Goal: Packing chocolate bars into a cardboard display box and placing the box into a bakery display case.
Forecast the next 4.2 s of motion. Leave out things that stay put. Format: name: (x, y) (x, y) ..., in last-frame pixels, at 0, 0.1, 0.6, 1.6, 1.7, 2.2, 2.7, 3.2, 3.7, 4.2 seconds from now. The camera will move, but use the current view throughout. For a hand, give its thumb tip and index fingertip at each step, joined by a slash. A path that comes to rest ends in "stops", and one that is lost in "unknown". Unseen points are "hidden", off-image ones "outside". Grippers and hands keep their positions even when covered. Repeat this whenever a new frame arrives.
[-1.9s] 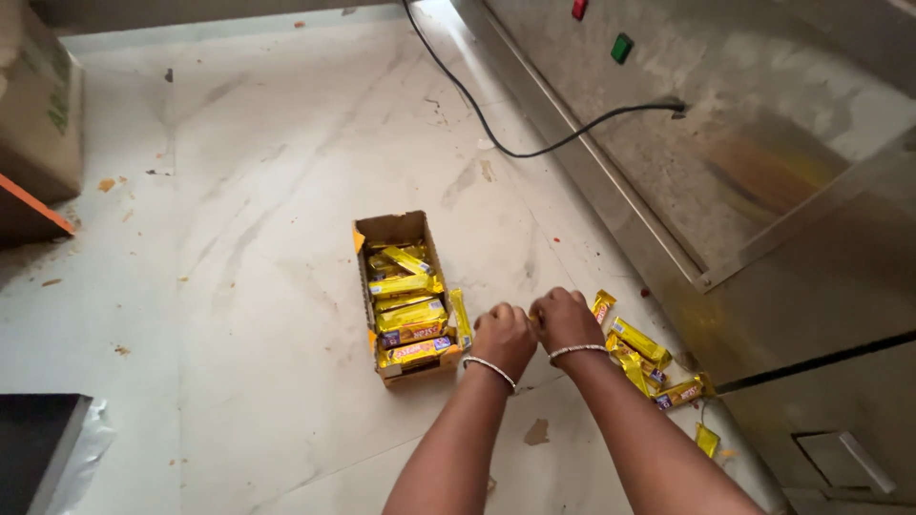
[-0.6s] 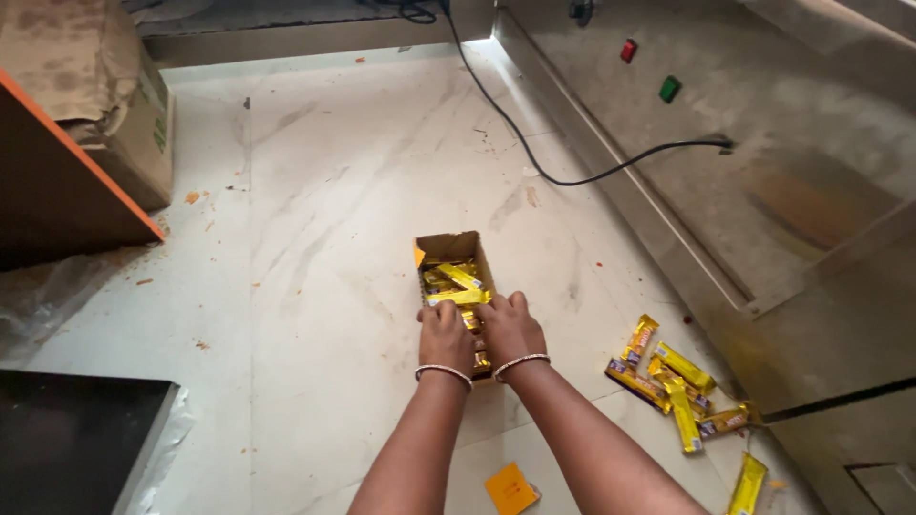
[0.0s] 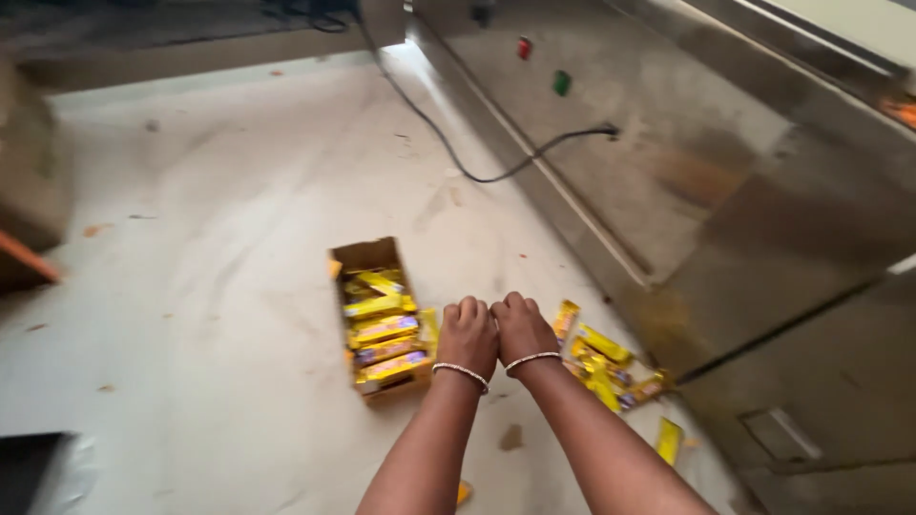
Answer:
yellow chocolate bar: (562, 357) (559, 355) (549, 347) (401, 293) (382, 291) (367, 290) (369, 292) stops
yellow chocolate bar: (564, 320) (564, 320) (564, 320) (564, 320) (564, 320) (564, 320) (564, 320) (564, 320) (552, 299) (525, 318)
left hand: (485, 331)/(481, 323) (504, 346)/(502, 334) (523, 367)/(522, 350) (409, 301)/(406, 295) (394, 302)/(391, 296) (386, 312)/(383, 310) (426, 321)/(422, 305) (512, 341)/(512, 320) (528, 356)/(527, 324) (504, 324)/(506, 317)
right hand: (502, 328)/(496, 317) (521, 336)/(516, 329) (542, 347)/(541, 342) (429, 290)/(422, 278) (409, 289)/(403, 278) (400, 299)/(396, 297) (441, 317)/(435, 308) (530, 323)/(529, 324) stops

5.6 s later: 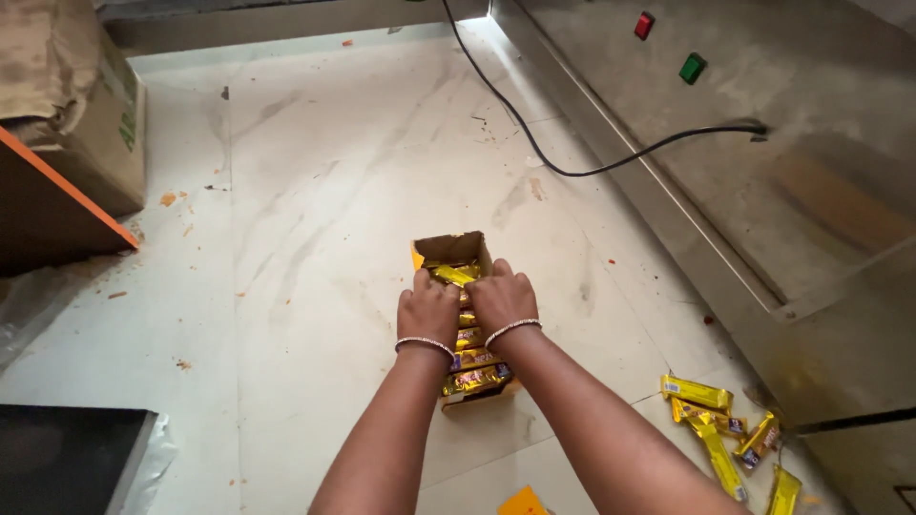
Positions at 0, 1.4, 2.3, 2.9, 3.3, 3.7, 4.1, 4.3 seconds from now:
yellow chocolate bar: (464, 292) (420, 316) hidden hidden hidden hidden hidden hidden
yellow chocolate bar: (696, 392) (701, 401) (509, 297) (440, 301) (442, 308) (431, 325) stops
yellow chocolate bar: (710, 418) (710, 418) (710, 418) (710, 418) (710, 418) (710, 418) (680, 423) (670, 426)
left hand: (448, 300)/(450, 301) (654, 405)/(646, 395) (480, 299)/(475, 292) (433, 318)/(429, 314) (435, 316)/(431, 315) (492, 313)/(486, 287) (596, 393)/(597, 372) (603, 415)/(602, 402)
right hand: (483, 295)/(482, 302) (686, 398)/(678, 396) (514, 301)/(502, 282) (461, 320)/(452, 312) (465, 311)/(460, 302) (526, 330)/(510, 287) (626, 403)/(622, 382) (630, 412)/(623, 402)

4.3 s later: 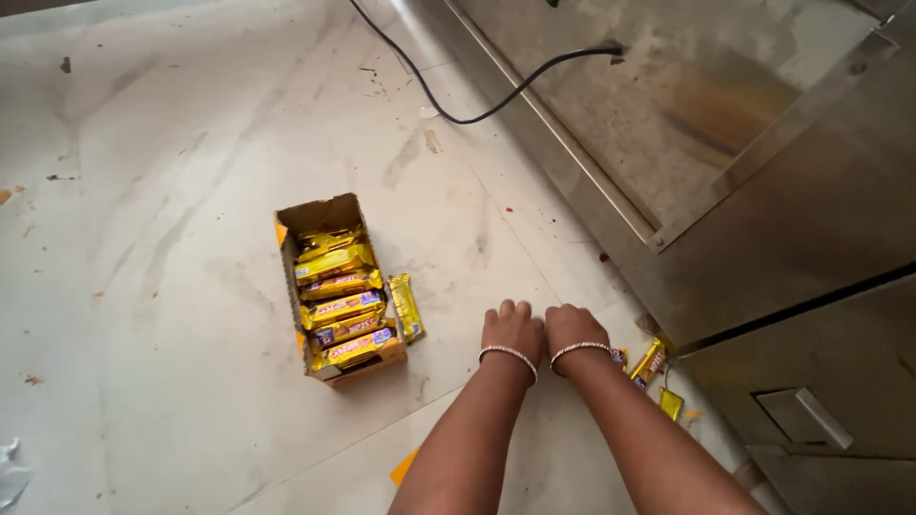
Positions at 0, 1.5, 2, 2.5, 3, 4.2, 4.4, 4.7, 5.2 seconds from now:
yellow chocolate bar: (590, 348) (369, 287) (360, 286) (359, 301) stops
yellow chocolate bar: (626, 386) (626, 386) (626, 386) (626, 386) (651, 432) (482, 268) (426, 281) (422, 295) (421, 300)
left hand: (531, 343)/(532, 331) (377, 288)/(378, 276) (376, 305)/(371, 270) (419, 290)/(416, 252) (624, 383)/(630, 360) (487, 291)/(475, 271) (426, 287)/(428, 282) (423, 303)/(423, 290) (431, 310)/(425, 297)
right hand: (559, 339)/(554, 332) (389, 289)/(397, 271) (405, 290)/(397, 282) (457, 307)/(441, 279) (625, 415)/(635, 374) (493, 252)/(495, 241) (455, 266)/(453, 263) (443, 292)/(438, 286) (447, 300)/(437, 287)

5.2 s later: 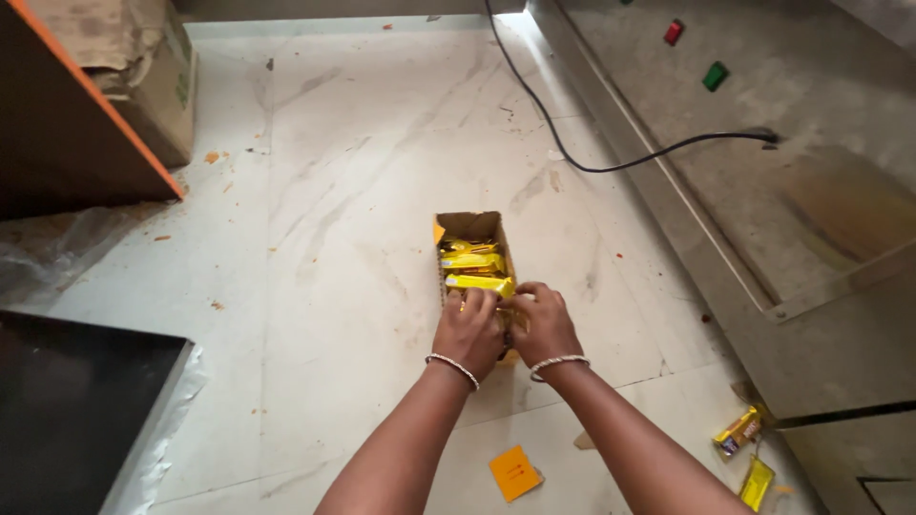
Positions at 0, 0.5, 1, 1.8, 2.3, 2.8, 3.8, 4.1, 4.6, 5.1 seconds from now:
yellow chocolate bar: (501, 318) (442, 315) stops
yellow chocolate bar: (739, 431) (739, 431) (704, 363) (488, 261) (463, 260) (472, 270) (437, 290) stops
yellow chocolate bar: (756, 484) (756, 484) (756, 484) (756, 484) (756, 484) (756, 484) (756, 484) (740, 440) (724, 394) (549, 269)
left hand: (497, 327)/(492, 314) (579, 358)/(579, 347) (592, 392)/(593, 381) (473, 277)/(476, 242) (460, 283)/(459, 282) (459, 279)/(458, 283) (512, 293)/(511, 286) (635, 373)/(635, 366) (640, 403)/(647, 377) (514, 264)/(516, 250)
right hand: (514, 320)/(506, 306) (642, 379)/(651, 361) (659, 377)/(659, 360) (493, 275)/(489, 236) (480, 271)/(458, 253) (483, 284)/(482, 276) (560, 312)/(553, 301) (715, 386)/(708, 375) (712, 397)/(708, 388) (540, 278)/(534, 273)

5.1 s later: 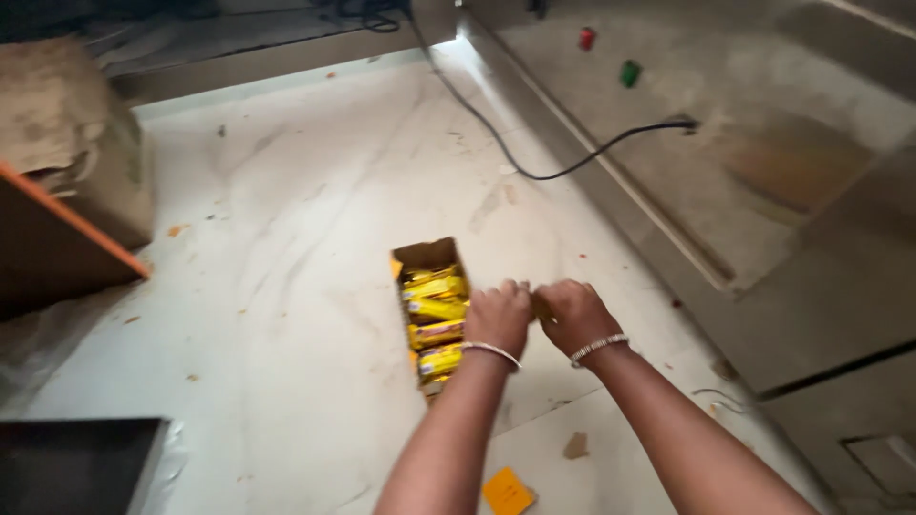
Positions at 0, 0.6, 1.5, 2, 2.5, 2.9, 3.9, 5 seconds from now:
yellow chocolate bar: (535, 302) (417, 293) (434, 301) stops
yellow chocolate bar: (517, 343) (517, 343) (517, 343) (507, 310) (521, 317) (436, 301) (442, 284) (442, 284)
left hand: (520, 300)/(522, 286) (429, 309)/(431, 309) (524, 308)/(515, 306) (510, 327)/(511, 311) (501, 313)/(504, 308) (427, 306)/(426, 298) (434, 258)/(433, 231) (518, 342)/(500, 283)
right hand: (547, 311)/(541, 307) (449, 311)/(443, 305) (532, 346)/(530, 328) (524, 354)/(521, 340) (533, 329)/(529, 321) (463, 310)/(449, 306) (529, 275)/(495, 254) (516, 344)/(511, 281)

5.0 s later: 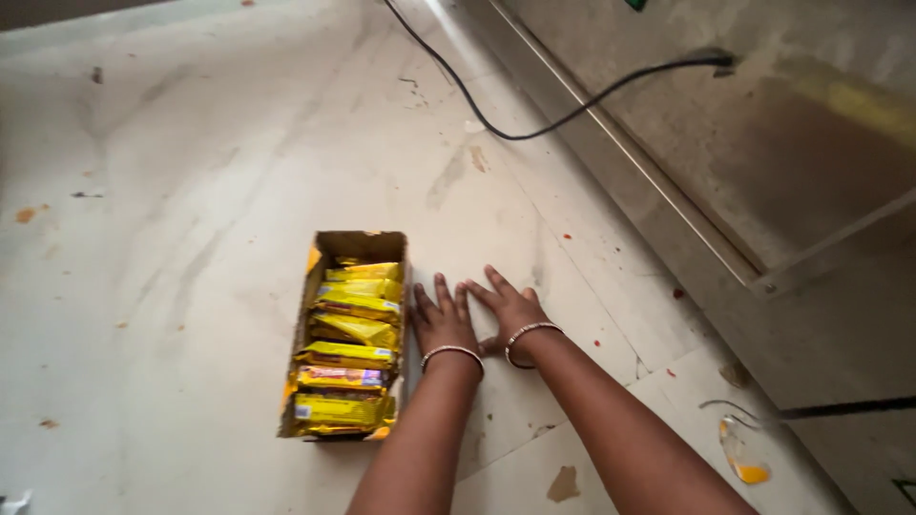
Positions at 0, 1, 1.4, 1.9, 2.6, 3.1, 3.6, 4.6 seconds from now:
orange cardboard display box: (348, 335) (348, 335) (348, 335) (415, 391) (402, 398) outside hidden hidden
left hand: (482, 348)/(457, 280) (466, 432)/(473, 411) (409, 424)/(354, 381) (392, 436)/(375, 379) (376, 438)/(364, 379) outside/(462, 478) unknown
right hand: (479, 355)/(469, 280) (495, 465)/(495, 435) (461, 411)/(472, 370) (454, 446)/(461, 376) (453, 426)/(454, 403) outside/(576, 511) unknown

